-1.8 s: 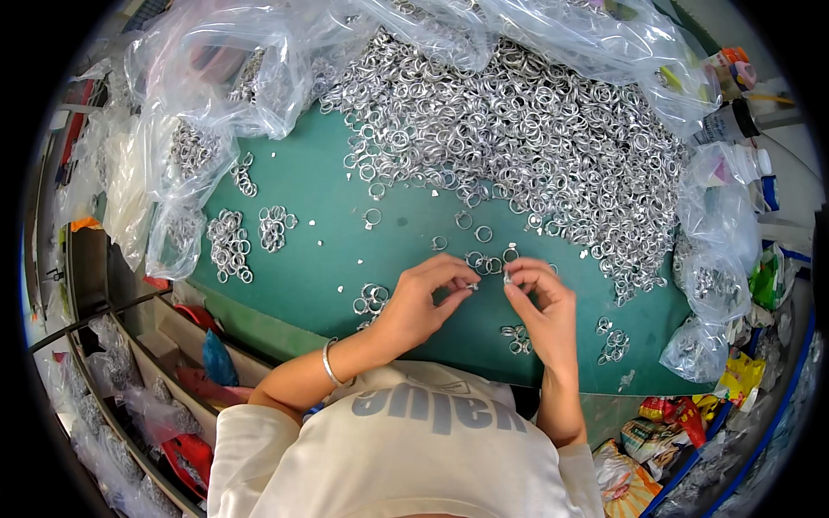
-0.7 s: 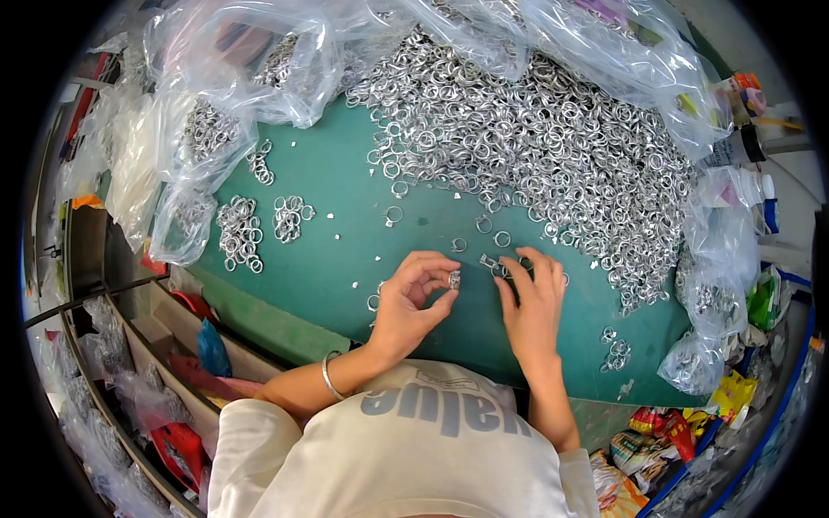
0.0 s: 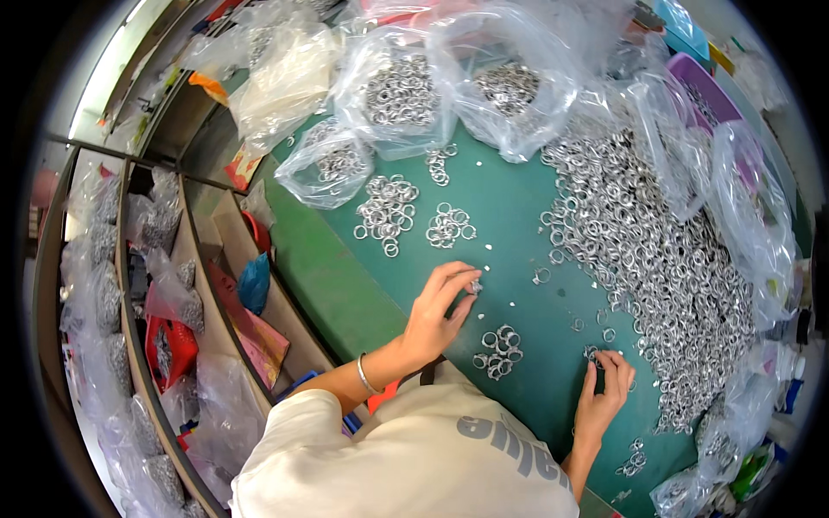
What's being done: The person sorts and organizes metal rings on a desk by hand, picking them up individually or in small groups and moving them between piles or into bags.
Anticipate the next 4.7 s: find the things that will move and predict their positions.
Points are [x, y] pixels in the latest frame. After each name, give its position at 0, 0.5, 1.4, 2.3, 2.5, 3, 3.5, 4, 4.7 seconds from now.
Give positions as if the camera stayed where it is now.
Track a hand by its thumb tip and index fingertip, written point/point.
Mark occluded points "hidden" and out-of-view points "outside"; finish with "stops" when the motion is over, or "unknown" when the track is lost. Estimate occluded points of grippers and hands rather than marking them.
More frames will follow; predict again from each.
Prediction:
few stacked silver rings: [475, 286] [467, 292] [447, 241] hidden hidden hidden hidden hidden hidden
small bunch of silver rings: hidden hidden hidden hidden hidden hidden [545, 293] [564, 323] [588, 367]
left hand: [471, 299]/[479, 273] [460, 299]/[454, 285] [445, 247]/[449, 226] [563, 331]/[576, 321] [554, 317]/[565, 310] [530, 271]/[542, 261] [546, 297]/[566, 294] [584, 361]/[598, 345] [597, 350]/[601, 367]
right hand: [592, 367]/[598, 356] [589, 367]/[595, 355] [600, 371]/[606, 361] [600, 329]/[604, 320] [595, 327]/[599, 319] [597, 328]/[601, 320] [640, 376]/[651, 352] [622, 405]/[634, 399] [618, 407]/[611, 385]

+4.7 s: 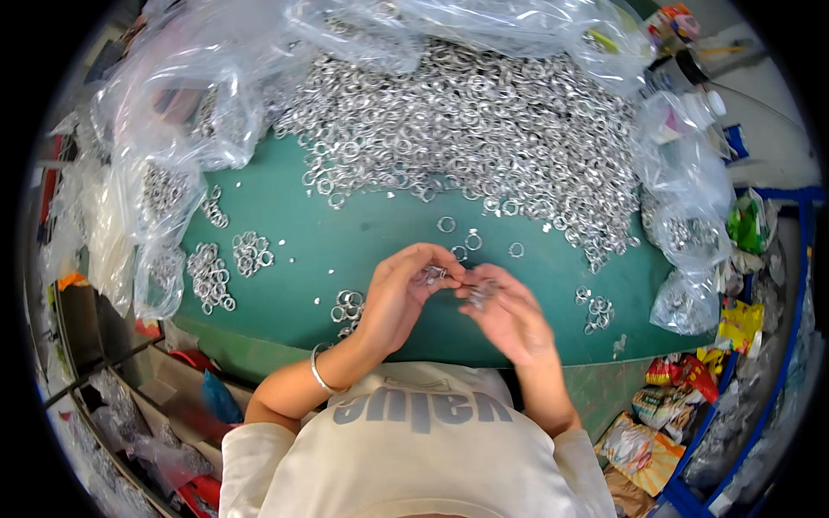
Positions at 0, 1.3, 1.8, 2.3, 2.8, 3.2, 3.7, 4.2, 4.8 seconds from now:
small cluster of silver rings: [347, 311] [347, 311] [347, 311] [347, 311] [347, 311] [347, 311] [347, 311] [346, 325] [370, 345]
small bunch of silver rings: [434, 275] hidden hidden [444, 255] [246, 203] [226, 194] hidden hidden hidden
left hand: [428, 254]/[451, 264] [436, 234]/[437, 224] [430, 239]/[430, 228] [446, 270]/[450, 233] [261, 203]/[261, 184] [234, 206]/[231, 193] [225, 221]/[217, 211] [356, 345]/[381, 355] [379, 332]/[394, 337]
right hand: [506, 286]/[481, 271] [481, 258]/[482, 247] [465, 262]/[468, 253] [446, 270]/[446, 254] [438, 288]/[429, 268] [441, 297]/[435, 278] [430, 308]/[423, 287] [358, 332]/[339, 301] [374, 396]/[356, 392]

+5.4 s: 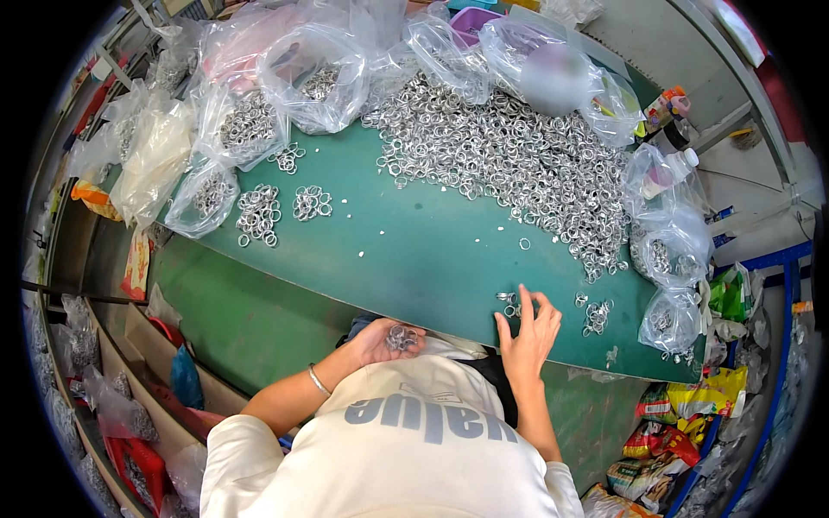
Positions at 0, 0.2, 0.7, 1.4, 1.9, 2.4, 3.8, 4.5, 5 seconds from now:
small cluster of silver rings: [400, 339] [399, 336] [364, 341] [377, 333] [371, 288] [435, 247] [411, 194] [488, 227] hidden
tiny cluster of silver rings: [508, 304] [506, 302] [505, 298] [492, 288] [491, 283] hidden [489, 290] stops
left hand: [407, 317]/[423, 332] [411, 318]/[419, 332] [376, 317]/[381, 332] [375, 306]/[395, 315] [383, 265]/[393, 264] [435, 229]/[450, 224] [406, 176]/[423, 175] [478, 215]/[493, 209] [455, 229]/[471, 223]
right hand: [501, 316]/[519, 291] [498, 308]/[513, 286] [499, 300]/[507, 285] [489, 287]/[493, 276] [486, 281]/[490, 270] [463, 261]/[454, 249] [482, 243]/[473, 240] [491, 227]/[477, 218] [642, 119]/[615, 118]

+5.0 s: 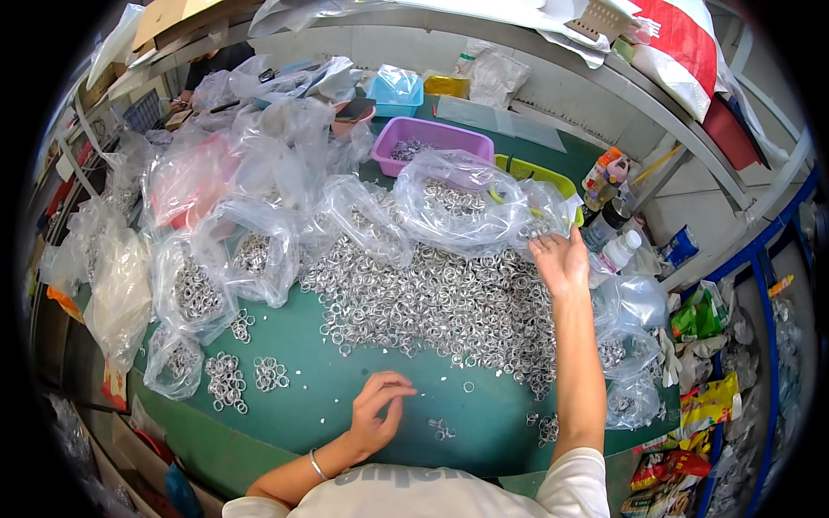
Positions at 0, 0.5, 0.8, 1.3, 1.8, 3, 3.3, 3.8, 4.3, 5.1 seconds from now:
tiny cluster of silver rings: [442, 429] [442, 429] [423, 443] [396, 462] [371, 477] [464, 416] [491, 395] hidden hidden hidden
left hand: [397, 396]/[410, 391] [413, 433]/[418, 420] [413, 467]/[423, 468] [395, 466]/[416, 468] [375, 465]/[388, 470] [478, 359]/[491, 355] [490, 393]/[505, 380] [377, 385]/[390, 376] [303, 407]/[277, 386] [306, 391]/[300, 374]
right hand: [573, 223]/[545, 225] [472, 416]/[468, 397] [432, 441]/[426, 415] [409, 464]/[399, 446] [423, 454]/[405, 451] [488, 379]/[463, 366] [505, 381]/[493, 370] [574, 357]/[558, 343] [376, 414]/[367, 408] [328, 357]/[324, 349]

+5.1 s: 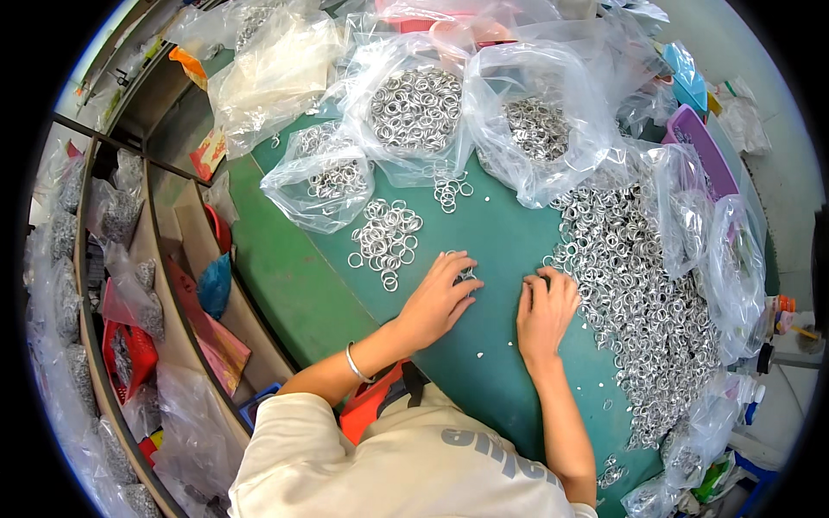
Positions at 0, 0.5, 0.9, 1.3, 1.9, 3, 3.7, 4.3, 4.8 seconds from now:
small pile of silver rings: [461, 271] [441, 292] [391, 340] [404, 350] [475, 338] hidden hidden hidden hidden
larger pile of silver rings: [386, 238] [386, 238] [386, 238] [386, 238] [386, 238] [386, 238] [388, 232] [402, 254] [408, 274]
left hand: [472, 303]/[481, 284] [372, 332]/[351, 300] [373, 331]/[362, 301] [389, 337]/[373, 308] [461, 322]/[481, 301] [319, 227]/[321, 206] [413, 261]/[372, 221] [400, 244]/[384, 218] [383, 282]/[361, 254]
right hand: [524, 287]/[528, 279] [444, 297]/[449, 264] [393, 349]/[386, 316] [412, 336]/[389, 325] [454, 334]/[469, 290] [446, 347]/[444, 319] [390, 225]/[387, 190] [421, 244]/[406, 238] [431, 250]/[430, 231]

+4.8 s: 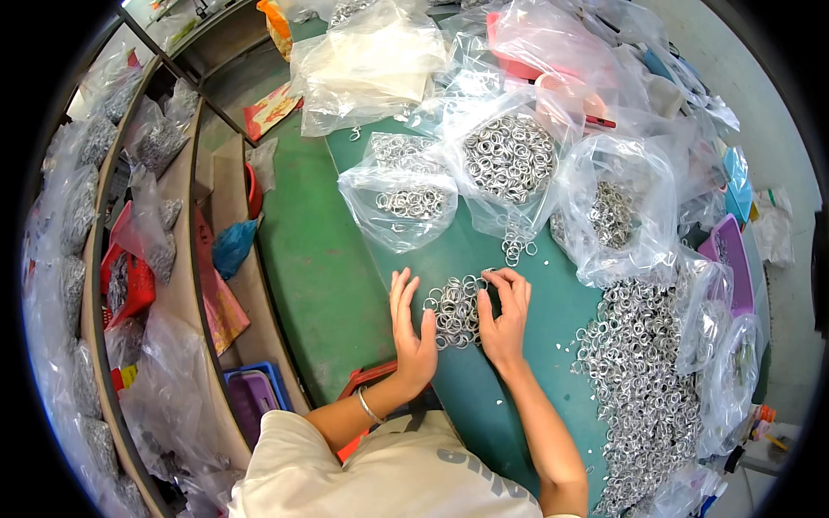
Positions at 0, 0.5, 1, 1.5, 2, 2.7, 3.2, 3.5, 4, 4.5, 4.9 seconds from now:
larger pile of silver rings: [455, 311] [429, 319] [416, 325] [415, 323] [441, 335] [493, 308] [508, 165] hidden hidden hidden hidden
single silver ring: hidden hidden hidden hidden [408, 307] [408, 307] [408, 307] [408, 307] [408, 307] [483, 330] hidden
single silver ring: hidden hidden hidden hidden hidden hidden [495, 302] [495, 302] [499, 313] [501, 319] hidden
left hand: [428, 311]/[416, 278] [393, 324]/[376, 295] [402, 326]/[387, 294] [414, 329]/[404, 297] [430, 324]/[427, 296] [481, 286]/[489, 257] [454, 148]/[463, 128] [439, 183]/[447, 167] [409, 319]/[411, 295] [473, 317]/[490, 316] [504, 151]/[507, 140]
right hand: [481, 294]/[485, 276] [434, 322]/[441, 290] [422, 318]/[426, 283] [426, 322]/[415, 307] [458, 307]/[433, 304] [512, 275]/[490, 268] [563, 194]/[533, 184] [498, 284]/[496, 269] [498, 317]/[500, 305] [504, 321]/[503, 307] [526, 347]/[529, 330]

